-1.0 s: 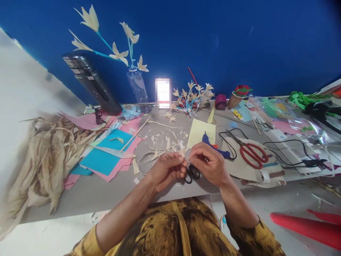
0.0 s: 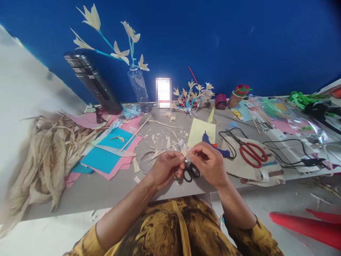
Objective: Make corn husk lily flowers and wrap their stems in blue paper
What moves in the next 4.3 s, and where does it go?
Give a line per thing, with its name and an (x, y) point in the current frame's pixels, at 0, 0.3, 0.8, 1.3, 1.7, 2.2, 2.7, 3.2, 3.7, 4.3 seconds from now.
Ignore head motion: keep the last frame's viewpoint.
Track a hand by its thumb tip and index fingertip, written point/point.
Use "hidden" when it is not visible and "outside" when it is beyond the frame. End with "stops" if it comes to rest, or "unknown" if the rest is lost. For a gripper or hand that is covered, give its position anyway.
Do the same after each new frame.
right hand: (191, 154)/(191, 158) (191, 153)/(192, 157) (191, 153)/(191, 157) (192, 152)/(195, 155) (188, 156)/(190, 160) (190, 155)/(189, 159) (191, 153)/(193, 161) (191, 156)/(189, 159) (188, 156)/(186, 158) (181, 159)/(182, 163)

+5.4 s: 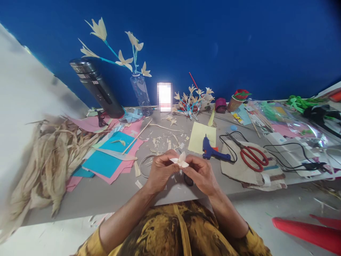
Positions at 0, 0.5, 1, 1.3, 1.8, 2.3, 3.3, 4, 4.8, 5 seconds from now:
corn husk lily flower on wire stem: (181, 161) (180, 163) (173, 152) (170, 148) (166, 145) (163, 144) (165, 146) (167, 146) (58, 112) (25, 100)
left hand: (184, 166)/(180, 164) (183, 165)/(180, 166) (166, 150)/(169, 152) (164, 150)/(165, 152) (162, 149)/(160, 152) (164, 147)/(160, 149) (168, 150)/(165, 152) (165, 149)/(164, 151) (85, 116)/(75, 117) (67, 110)/(63, 114)
right hand: (182, 167)/(184, 170) (182, 167)/(182, 168) (193, 177)/(190, 181) stops

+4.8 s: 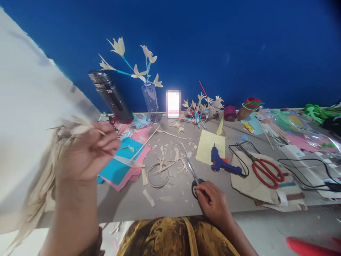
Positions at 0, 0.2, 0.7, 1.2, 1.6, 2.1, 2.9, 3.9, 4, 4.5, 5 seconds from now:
corn husk lily flower on wire stem: (80, 127) (55, 118) (170, 154) (174, 164) (187, 149) (180, 153) (173, 159) (177, 157) (179, 155) (181, 154) (182, 154)
left hand: (103, 130)/(94, 130) (89, 125)/(84, 128) (176, 160)/(171, 160) (179, 164)/(177, 151) (166, 153)/(167, 159) (173, 164)/(172, 163) (168, 161)/(169, 164) (167, 159)/(168, 160) (168, 163)/(169, 161) (173, 163)/(175, 165) (174, 170)/(166, 173)
right hand: (199, 191)/(197, 194) (201, 190)/(198, 193) (176, 163)/(175, 165) (179, 158)/(179, 163) (184, 155)/(184, 158) (181, 157)/(181, 164) (177, 165)/(176, 169) (179, 163)/(179, 167) (180, 162)/(181, 167) (182, 161)/(183, 165) (182, 161)/(183, 164)

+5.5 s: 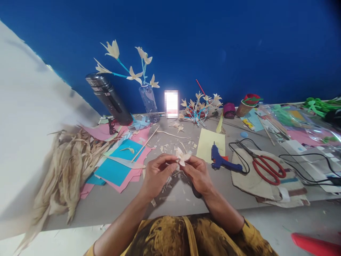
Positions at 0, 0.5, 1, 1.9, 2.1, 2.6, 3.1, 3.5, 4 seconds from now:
corn husk lily flower on wire stem: (182, 157) (174, 155) (162, 143) (154, 133) (157, 135) (154, 135) stops
left hand: (177, 165)/(177, 161) (176, 162)/(173, 163) (167, 150)/(164, 152) (160, 141)/(157, 143) (162, 142)/(158, 145) stops
right hand: (181, 164)/(181, 168) (176, 166)/(177, 170) (173, 174)/(169, 176) (196, 182)/(195, 179) (200, 186)/(198, 184) (188, 160)/(190, 160) (186, 143)/(184, 143) (184, 144)/(183, 143) (182, 146)/(182, 145)

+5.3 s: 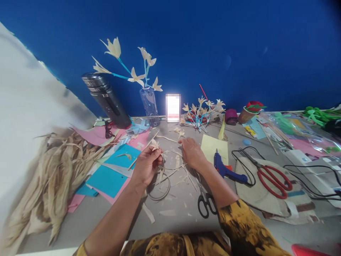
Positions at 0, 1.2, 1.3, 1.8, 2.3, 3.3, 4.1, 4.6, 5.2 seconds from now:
corn husk lily flower on wire stem: (155, 145) (169, 152) (169, 152) (168, 152) (167, 149) (156, 144) (157, 145) (157, 144) (160, 145)
left hand: (163, 150)/(158, 152) (161, 154)/(165, 157) (162, 155)/(165, 157) (167, 155)/(165, 156) (168, 155)/(165, 155) (161, 150)/(159, 152) (162, 151)/(160, 153) (162, 151)/(160, 153) (165, 152)/(163, 155)
right hand: (184, 148)/(179, 145) (175, 150)/(174, 158) (172, 153)/(173, 159) (170, 154)/(171, 159) (171, 152)/(172, 157) (170, 158)/(170, 159) (169, 159)/(169, 162) stops

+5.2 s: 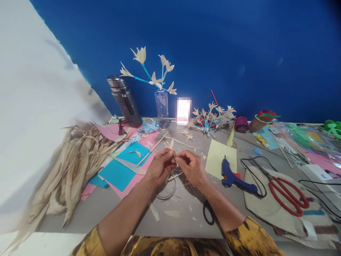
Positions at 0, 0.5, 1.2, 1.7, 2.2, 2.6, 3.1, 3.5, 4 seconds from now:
corn husk lily flower on wire stem: (170, 145) (168, 145) (169, 146) (161, 140) (165, 144) (177, 155) (213, 129) (189, 132) (172, 136)
left hand: (175, 152)/(172, 155) (173, 151)/(170, 154) (175, 152)/(171, 156) (171, 149)/(168, 151) (174, 152)/(174, 152) (180, 159)/(179, 161) (163, 145)/(165, 152) (156, 148)/(160, 153) (180, 154)/(177, 160)
right hand: (177, 159)/(176, 161) (177, 159)/(176, 163) (176, 158)/(176, 162) (184, 151)/(181, 158) (178, 159)/(176, 161) (180, 160)/(175, 164) (193, 147)/(192, 148) (182, 157)/(180, 157) (188, 154)/(182, 153)

